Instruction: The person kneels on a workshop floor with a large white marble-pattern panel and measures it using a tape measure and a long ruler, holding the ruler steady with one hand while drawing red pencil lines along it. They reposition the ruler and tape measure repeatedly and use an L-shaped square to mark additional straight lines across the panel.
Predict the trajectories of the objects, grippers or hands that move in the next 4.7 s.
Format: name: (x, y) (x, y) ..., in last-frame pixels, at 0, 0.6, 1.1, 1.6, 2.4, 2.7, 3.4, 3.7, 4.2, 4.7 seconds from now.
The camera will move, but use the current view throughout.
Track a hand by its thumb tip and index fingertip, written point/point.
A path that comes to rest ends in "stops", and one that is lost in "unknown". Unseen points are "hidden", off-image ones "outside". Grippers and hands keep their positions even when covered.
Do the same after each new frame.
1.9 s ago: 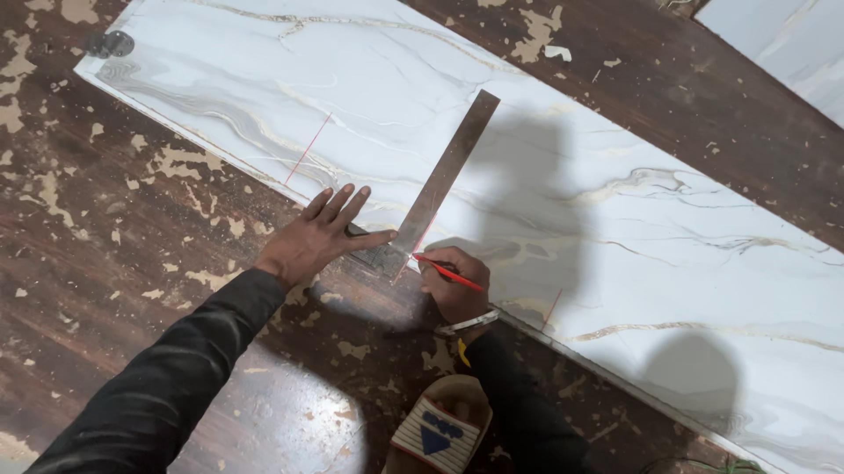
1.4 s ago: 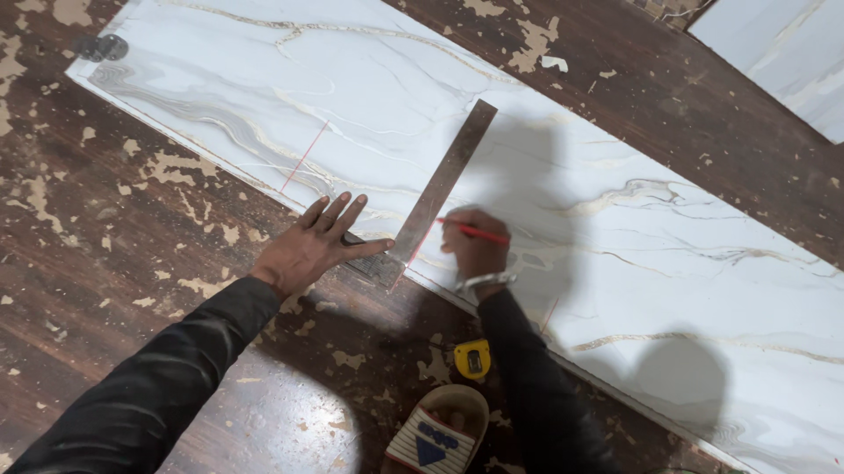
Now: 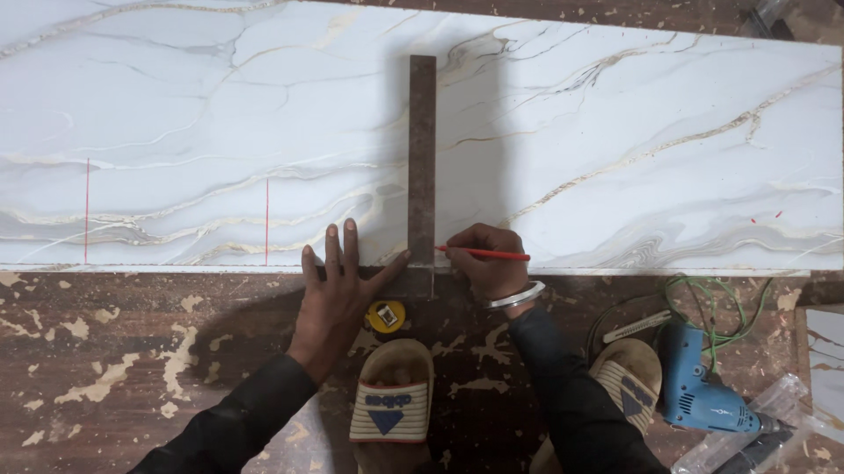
metal L-shaped try square: (422, 178) (421, 177) (421, 175) (421, 176) (421, 175) (375, 138) (564, 110) (543, 143) stops
red pencil: (484, 253) (484, 259) (481, 261) (484, 206) (640, 77) (636, 89) (628, 110) (640, 118) (634, 112) (615, 67)
left hand: (361, 286)/(404, 249) (350, 285)/(401, 251) (347, 280)/(401, 254) (344, 282)/(400, 250) (329, 294)/(393, 246) (304, 164)/(344, 130) outside (535, 16)/(514, 3) (537, 27)/(505, 20) (537, 28)/(501, 19)
right hand: (451, 249)/(452, 247) (453, 255)/(453, 253) (450, 257)/(451, 255) (450, 201)/(450, 203) (586, 78)/(581, 93) outside (600, 102)/(590, 105) (612, 106)/(601, 107) (608, 98)/(598, 98) (585, 54)/(582, 53)

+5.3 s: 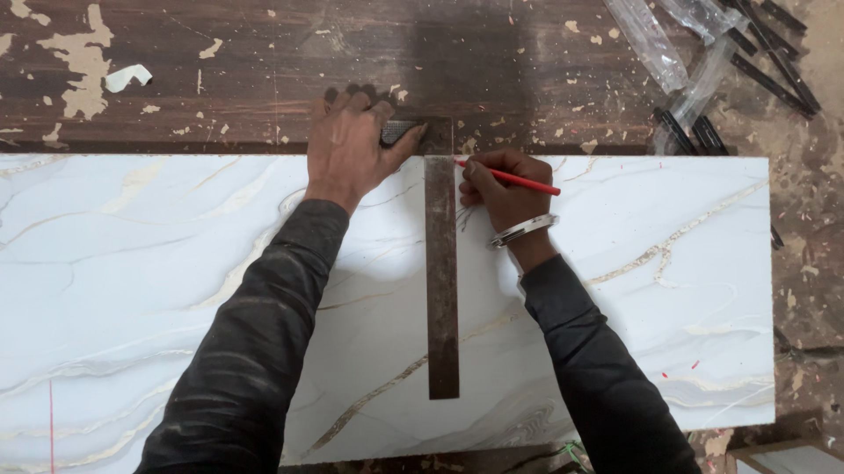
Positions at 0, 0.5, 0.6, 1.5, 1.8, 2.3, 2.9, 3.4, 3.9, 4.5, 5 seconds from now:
metal L-shaped try square: (442, 259) (440, 253) (440, 252) (476, 259) stops
red pencil: (508, 178) (530, 458) (617, 440) (578, 291) (552, 216) (545, 190) (542, 185) (544, 185) (549, 308) (546, 353) (611, 314)
left hand: (422, 131)/(387, 112) (420, 128)/(390, 104) (417, 127)/(389, 105) (448, 136)/(426, 110) (444, 137)/(427, 112) (444, 132)/(425, 116) (444, 131)/(423, 117) (445, 129)/(423, 114) (443, 130)/(421, 118) (442, 129)/(424, 105) (444, 135)/(435, 111)
right hand: (472, 162)/(470, 161) (498, 433)/(495, 430) (556, 408)/(548, 408) (546, 270)/(536, 268) (521, 201)/(516, 199) (514, 173)/(510, 168) (511, 166)/(509, 165) (512, 164)/(509, 164) (511, 284)/(511, 283) (509, 331)/(510, 330) (583, 287)/(574, 292)

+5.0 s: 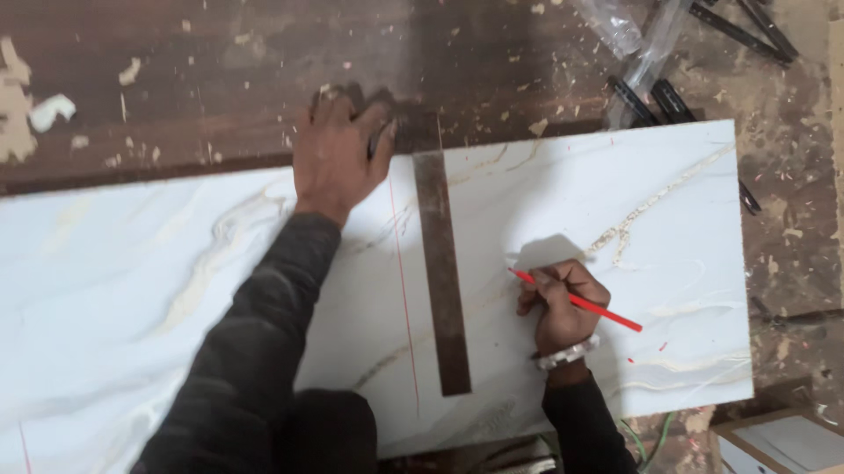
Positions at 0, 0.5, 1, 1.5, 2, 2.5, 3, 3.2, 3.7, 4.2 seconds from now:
metal L-shaped try square: (440, 255) (455, 253) stops
red pencil: (576, 300) (563, 242) (526, 178) (524, 179) (536, 243) (535, 225) (528, 178) (532, 167) (523, 173) (537, 200)
left hand: (388, 131)/(377, 106) (406, 133)/(396, 114) (410, 129)/(398, 116) (416, 130)/(403, 108) (416, 133)/(400, 119) stops
right hand: (547, 274)/(538, 280) (530, 220)/(523, 227) (491, 157)/(491, 164) (487, 157)/(487, 160) (495, 222)/(494, 224) (495, 207)/(493, 210) (486, 162)/(486, 164) (496, 146)/(493, 151) (484, 153)/(484, 158) (498, 177)/(497, 180)

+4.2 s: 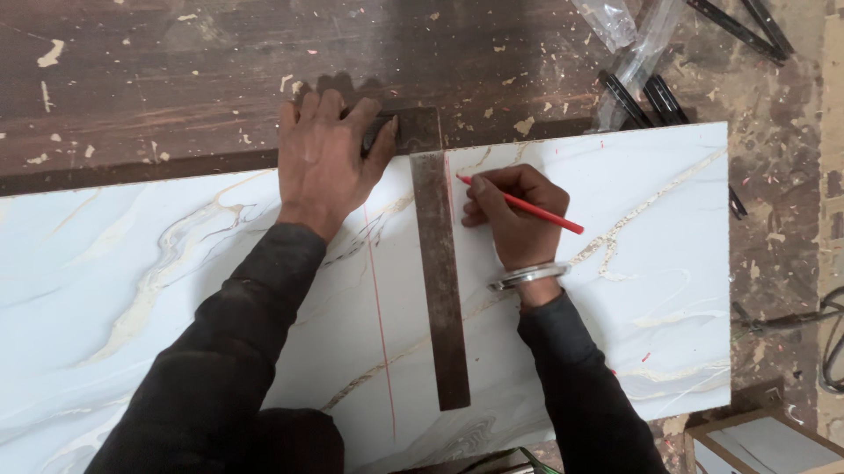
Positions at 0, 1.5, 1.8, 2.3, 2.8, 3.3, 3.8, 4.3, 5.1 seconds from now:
red pencil: (521, 204) (518, 232) (511, 173) (509, 175) (499, 293) (468, 320) (457, 301) (453, 291) (520, 200)
left hand: (389, 128)/(370, 108) (391, 127)/(373, 104) (390, 128)/(369, 108) (391, 127)/(369, 109) (380, 125)/(359, 112) (377, 116)/(353, 110) (377, 119)/(354, 112) (380, 117)/(357, 109) (401, 133)/(368, 110)
right hand: (480, 178)/(479, 181) (473, 213)/(474, 218) (467, 156)/(468, 161) (470, 149)/(472, 155) (471, 261)/(470, 222) (443, 280)/(451, 224) (439, 275)/(439, 221) (438, 272)/(440, 221) (490, 172)/(475, 175)

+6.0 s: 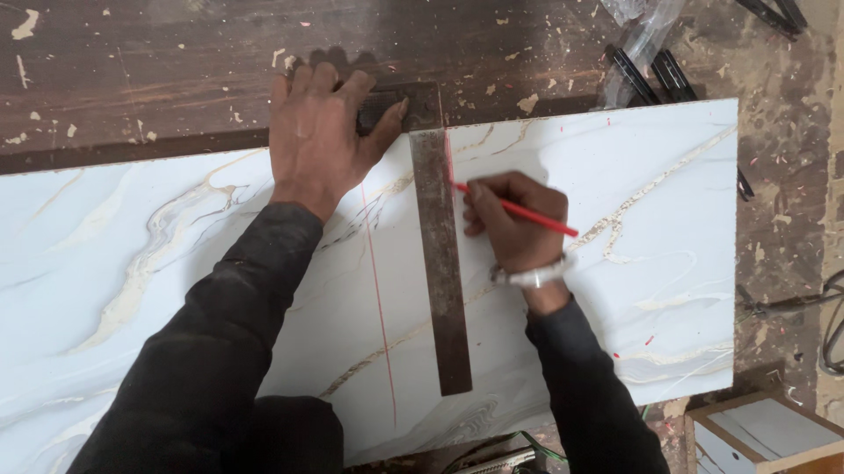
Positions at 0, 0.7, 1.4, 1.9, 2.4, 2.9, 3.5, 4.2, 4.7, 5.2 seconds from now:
metal L-shaped try square: (439, 241) (439, 242) (438, 244) (425, 238) (413, 246) (399, 266) (396, 262) (527, 235) (528, 233) (533, 230)
red pencil: (516, 209) (521, 212) (514, 244) (561, 247) (548, 223) (687, 181) (652, 188) (651, 187) (637, 192) (596, 183)
left hand: (400, 110)/(365, 84) (398, 110)/(365, 85) (396, 110)/(363, 84) (363, 84)/(335, 85) (338, 69)/(320, 90) (350, 95)/(327, 114) (350, 110)/(318, 125) (488, 98)/(463, 104) (487, 95)/(462, 102) (495, 95)/(468, 101)
right hand: (478, 185)/(472, 184) (485, 191)/(478, 191) (475, 217)/(473, 219) (544, 210)/(525, 212) (513, 203)/(535, 169) (634, 168)/(696, 139) (615, 176)/(661, 145) (613, 174)/(659, 141) (635, 159)/(594, 145) (581, 158)/(552, 150)

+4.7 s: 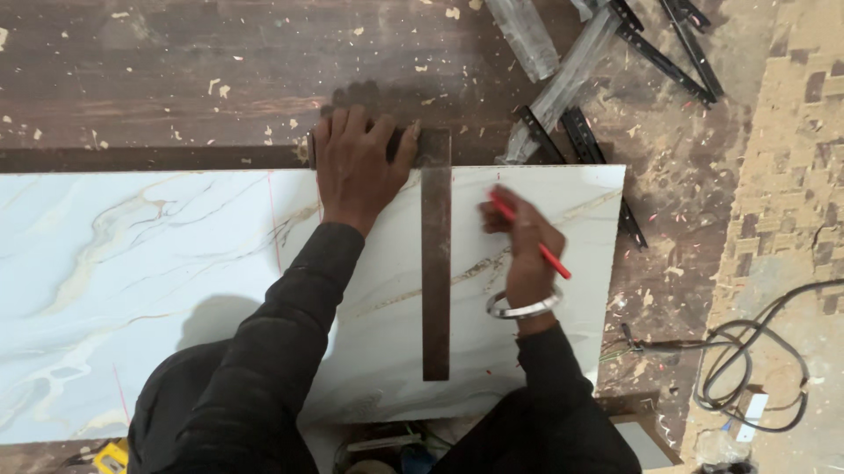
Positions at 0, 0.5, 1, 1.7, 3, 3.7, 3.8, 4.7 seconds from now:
red pencil: (530, 236) (499, 221) (501, 215) (559, 206) (587, 172) (515, 197) (515, 198) (517, 211)
right hand: (528, 208)/(505, 186) (487, 198)/(469, 184) (489, 190)/(471, 181) (526, 188)/(518, 181) (555, 152)/(536, 168) (480, 183)/(479, 178) (480, 181)/(479, 173) (487, 193)/(484, 185)

